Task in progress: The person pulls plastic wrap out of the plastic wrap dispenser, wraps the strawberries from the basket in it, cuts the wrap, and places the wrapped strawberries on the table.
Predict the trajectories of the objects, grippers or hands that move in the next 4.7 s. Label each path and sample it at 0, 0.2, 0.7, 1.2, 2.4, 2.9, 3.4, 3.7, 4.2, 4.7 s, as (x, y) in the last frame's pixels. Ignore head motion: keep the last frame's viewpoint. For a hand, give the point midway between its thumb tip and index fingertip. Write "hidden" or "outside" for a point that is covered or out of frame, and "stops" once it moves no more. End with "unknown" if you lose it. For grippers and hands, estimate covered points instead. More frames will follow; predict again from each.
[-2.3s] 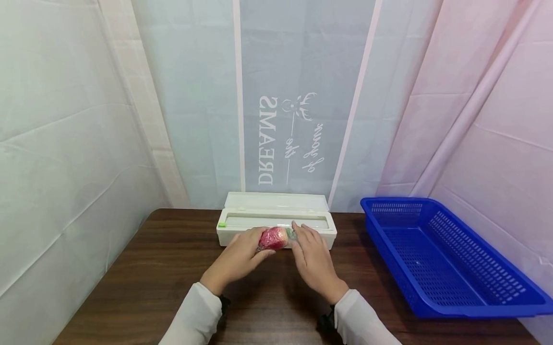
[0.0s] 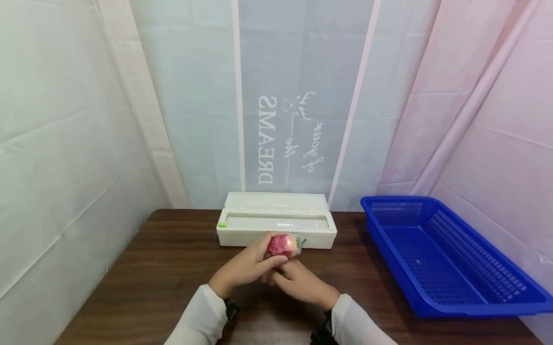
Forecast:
plastic-wrapped strawberry: (284, 246) (276, 240) (277, 242) (279, 245) (279, 243) (279, 243) (281, 243) (287, 234) stops
left hand: (290, 249) (283, 244) (282, 246) (284, 249) (284, 248) (284, 247) (285, 245) (274, 232) (273, 236) (275, 237)
right hand: (271, 275) (283, 261) (295, 239) (291, 244) (279, 249) (279, 254) (289, 237) (297, 230) stops

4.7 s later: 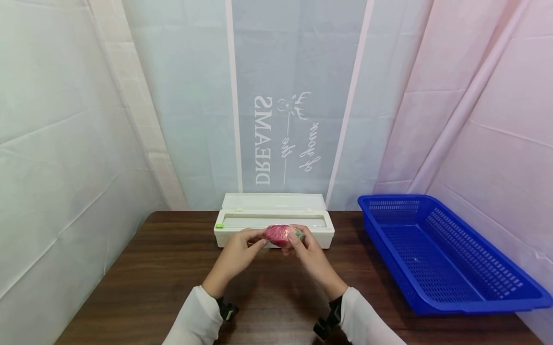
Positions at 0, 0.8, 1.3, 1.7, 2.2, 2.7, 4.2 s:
plastic-wrapped strawberry: (281, 235) (279, 239) (277, 245) (278, 248) (279, 245) (279, 244) (284, 242)
left hand: (272, 237) (279, 239) (279, 241) (280, 243) (277, 239) (275, 236) (284, 246)
right hand: (292, 231) (288, 234) (287, 240) (288, 239) (284, 243) stops

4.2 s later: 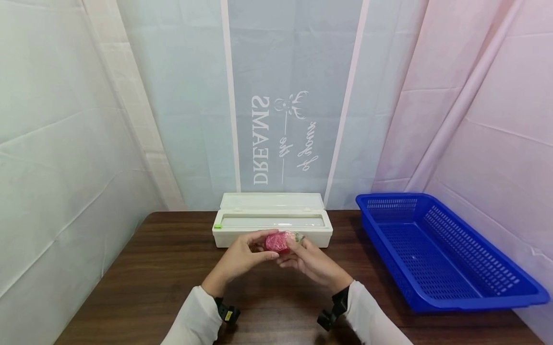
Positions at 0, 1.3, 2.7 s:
plastic-wrapped strawberry: (282, 241) (279, 244) (274, 267)
left hand: (282, 245) (279, 250) (270, 272)
right hand: (284, 243) (289, 247) (285, 271)

